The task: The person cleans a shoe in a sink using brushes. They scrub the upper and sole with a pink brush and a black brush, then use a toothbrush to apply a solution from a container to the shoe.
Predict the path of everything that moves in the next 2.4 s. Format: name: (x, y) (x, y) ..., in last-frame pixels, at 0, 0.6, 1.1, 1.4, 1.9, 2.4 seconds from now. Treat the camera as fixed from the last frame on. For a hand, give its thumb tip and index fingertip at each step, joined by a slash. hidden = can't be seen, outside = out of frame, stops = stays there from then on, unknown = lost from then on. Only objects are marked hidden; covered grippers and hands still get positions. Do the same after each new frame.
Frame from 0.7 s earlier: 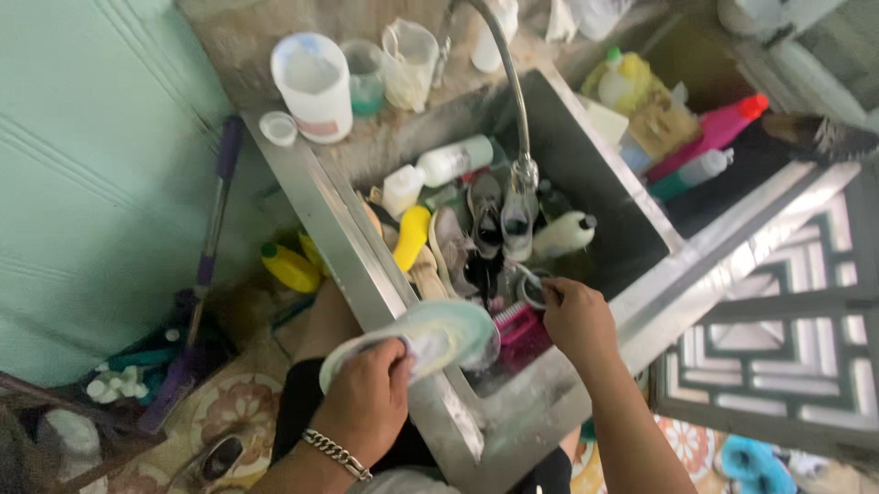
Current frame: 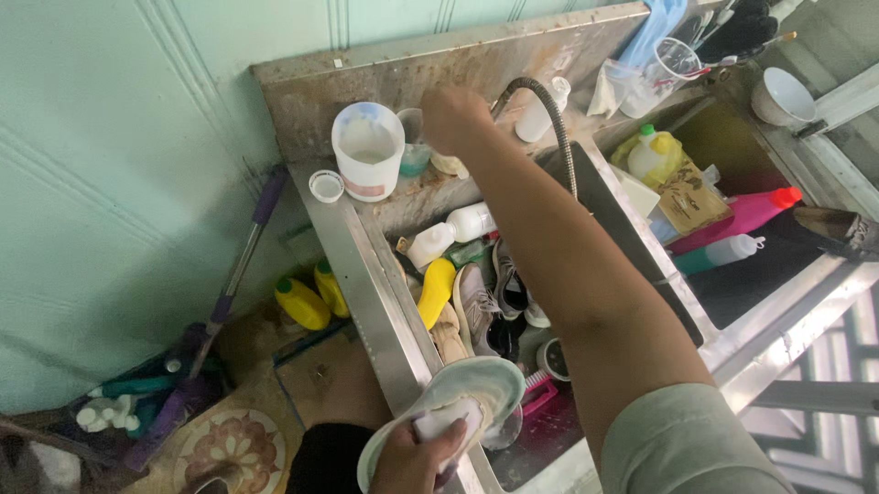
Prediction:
mint green and white shoe: (453, 408) (461, 390) (495, 431) (505, 433) stops
blue and white toothbrush with pink head: (544, 274) (519, 176) (535, 451) (530, 457) (516, 490) (515, 488)
left hand: (460, 419)/(449, 420) (428, 388)/(446, 378) (430, 394)/(488, 397) (429, 396)/(498, 399) (418, 395)/(497, 402) (413, 399)/(496, 404)
right hand: (435, 126)/(436, 117) (548, 195)/(530, 193) (552, 468)/(542, 452) (543, 475)/(540, 463) outside/(521, 492) outside

